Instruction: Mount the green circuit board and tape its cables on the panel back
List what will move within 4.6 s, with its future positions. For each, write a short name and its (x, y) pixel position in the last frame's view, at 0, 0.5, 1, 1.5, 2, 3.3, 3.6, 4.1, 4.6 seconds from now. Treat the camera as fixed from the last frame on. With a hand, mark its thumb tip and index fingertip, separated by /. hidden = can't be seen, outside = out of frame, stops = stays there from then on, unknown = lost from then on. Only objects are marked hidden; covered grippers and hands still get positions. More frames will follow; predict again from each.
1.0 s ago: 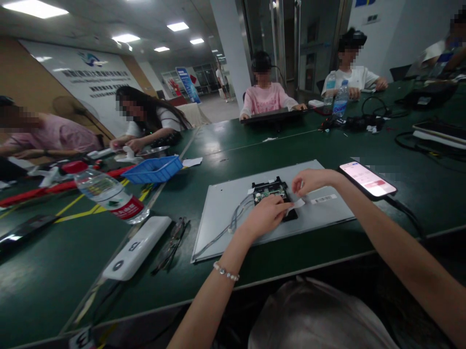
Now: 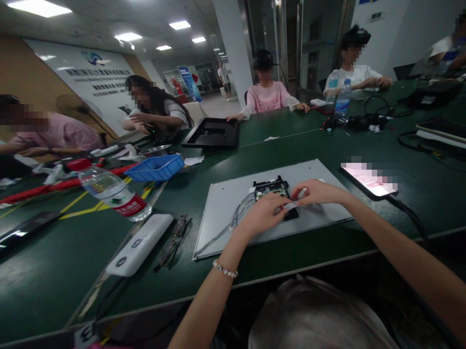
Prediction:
white flat ribbon cable: (294, 204) (299, 203) (296, 202) (296, 198) (308, 185) (302, 183) (306, 183) (307, 188) (307, 188)
grey wire bundle with white connectors: (234, 217) (234, 217) (234, 217) (234, 217) (217, 237) (217, 238) (216, 238) (216, 237) (236, 217)
left hand: (287, 210)/(294, 204) (288, 210)/(299, 205) (284, 205)/(293, 196) (278, 197)/(282, 189) (250, 189)/(253, 184) (250, 192)/(251, 185) (253, 191)/(254, 190) (247, 194)/(249, 187) (245, 194)/(249, 190)
right hand: (298, 205)/(293, 202) (299, 199)/(291, 197) (297, 196)/(293, 195) (301, 193)/(296, 193) (310, 177)/(306, 174) (299, 185)/(292, 180) (305, 176)/(299, 172) (303, 184)/(299, 174) (285, 183)/(278, 173)

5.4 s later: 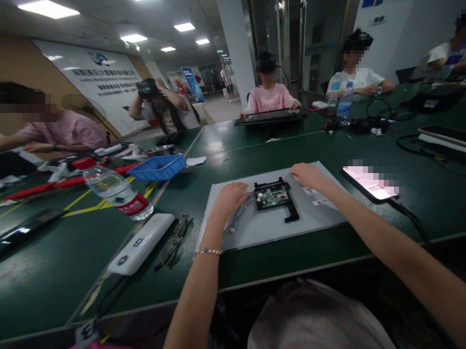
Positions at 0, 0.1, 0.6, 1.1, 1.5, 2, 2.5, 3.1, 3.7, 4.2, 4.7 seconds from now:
grey wire bundle with white connectors: (237, 216) (238, 216) (235, 228) (213, 242) (214, 241) (217, 237) stops
small black tape strip: hidden hidden hidden hidden hidden (293, 176) (295, 175) (297, 175) (296, 174) (291, 177) (279, 178)
left hand: (248, 194)/(249, 189) (250, 195)/(250, 190) (253, 189)/(251, 192) (254, 189)/(252, 189) (258, 189)/(255, 194) (271, 196)/(262, 191) (270, 196)/(259, 186) (271, 196)/(260, 187) (270, 195)/(259, 184) (266, 189)/(257, 177) (264, 189)/(265, 185)
right hand: (291, 174)/(289, 176) (291, 176)/(289, 177) (291, 177)/(287, 176) (289, 179)/(286, 177) (288, 180)/(285, 178) (291, 180)/(287, 177) (293, 179)/(287, 174) (294, 179)/(291, 178) (293, 177)/(290, 176) (293, 176)/(292, 180) (278, 175)/(275, 174)

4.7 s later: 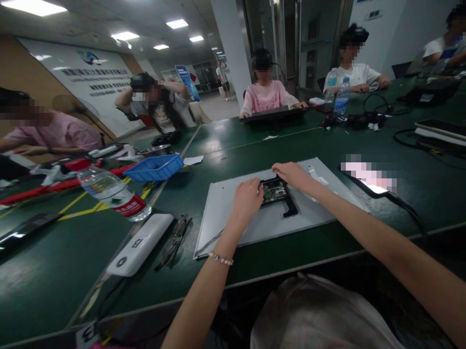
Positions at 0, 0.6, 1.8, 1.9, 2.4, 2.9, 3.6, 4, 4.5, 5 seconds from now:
left hand: (262, 186)/(263, 183) (273, 195)/(276, 191) stops
right hand: (277, 172)/(273, 172) (274, 177)/(270, 180) (271, 179)/(270, 180) (271, 180)/(269, 180) (285, 173)/(282, 175) (293, 174)/(289, 171) (282, 170)/(280, 172) (274, 177)/(273, 179) (273, 178)/(273, 181) (284, 169)/(280, 170)

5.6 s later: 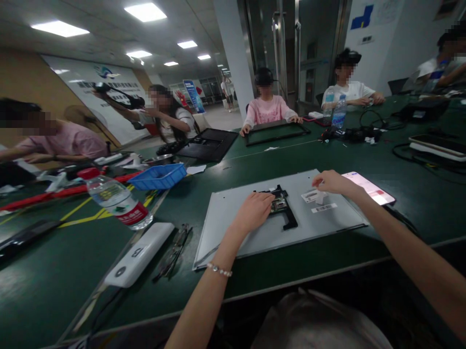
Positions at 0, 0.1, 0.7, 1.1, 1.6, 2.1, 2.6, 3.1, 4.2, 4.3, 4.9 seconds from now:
white flat ribbon cable: (312, 196) (312, 196) (293, 211) (295, 212) (294, 215) (294, 213) (303, 202) (306, 201) (303, 201) (304, 201) hidden
grey wire bundle with white connectors: (216, 247) (216, 247) (216, 247) (216, 247) (216, 247) (216, 247) (209, 255) stops
left hand: (271, 204)/(276, 199) (270, 203)/(275, 198) (275, 202)/(282, 196) (288, 220)/(298, 215) (287, 220)/(296, 217) (286, 220)/(297, 213) (254, 194)/(257, 188) (256, 197)/(255, 196) (249, 198)/(252, 195) (249, 198)/(252, 195) (253, 201)/(256, 199)
right hand: (321, 188)/(313, 188) (323, 189)/(316, 189) (298, 201)/(295, 200) (300, 206)/(295, 206) (302, 209)/(295, 210) (300, 209)/(295, 205) (313, 193)/(308, 193) (311, 194)/(305, 192) (305, 200)/(299, 198) (306, 199)/(301, 198) (304, 202)/(296, 199)

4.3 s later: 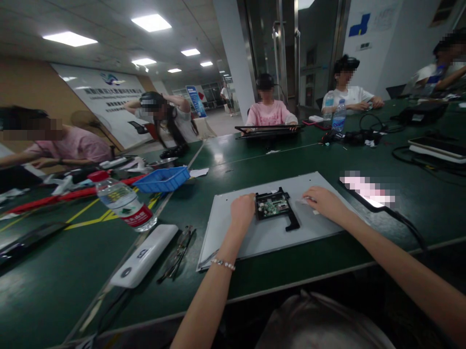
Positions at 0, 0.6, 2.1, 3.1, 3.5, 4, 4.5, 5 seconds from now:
white flat ribbon cable: (306, 201) hidden (317, 196) stops
grey wire bundle with white connectors: (212, 256) (213, 256) (221, 248) stops
left hand: (252, 200)/(255, 197) (255, 203)/(259, 201) (271, 207)/(262, 198) stops
right hand: (308, 200)/(303, 199) (305, 203)/(298, 201) (277, 188)/(275, 189) (290, 189)/(289, 188) (291, 188)/(290, 189) (277, 188)/(276, 190) (274, 192)/(274, 194) (275, 193)/(274, 194)

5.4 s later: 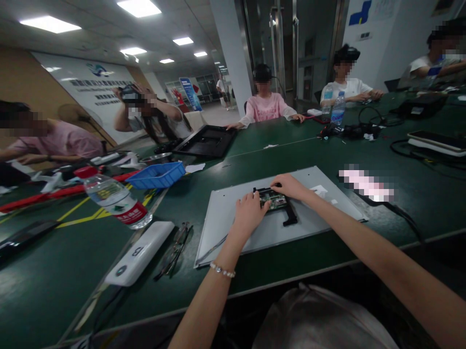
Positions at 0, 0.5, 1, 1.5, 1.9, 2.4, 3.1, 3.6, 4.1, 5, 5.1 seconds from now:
grey wire bundle with white connectors: (218, 243) (218, 243) (206, 257) (205, 257) (211, 251) (207, 255) (247, 203) (244, 197) (246, 195) (214, 250) (215, 248)
small black tape strip: (277, 185) (283, 176) (297, 176) hidden hidden hidden hidden (292, 181) stops
left hand: (269, 201)/(259, 195) (257, 196)/(256, 192) (245, 194)/(250, 191) (249, 194)/(251, 191) (257, 196)/(254, 197) (246, 191)/(247, 190) (240, 196)/(243, 192) (240, 198)/(244, 196) (245, 197)/(247, 198) (256, 193)/(250, 197) (256, 193)/(251, 196)
right hand: (272, 188)/(271, 189) (279, 177)/(275, 179) (296, 178)/(291, 179) (290, 182)/(288, 183) (291, 180)/(288, 182) (290, 180)/(288, 183) (288, 179)/(288, 183) (288, 185)/(282, 183) (287, 184)/(282, 183) (292, 185)/(288, 184) (291, 185)/(287, 184)

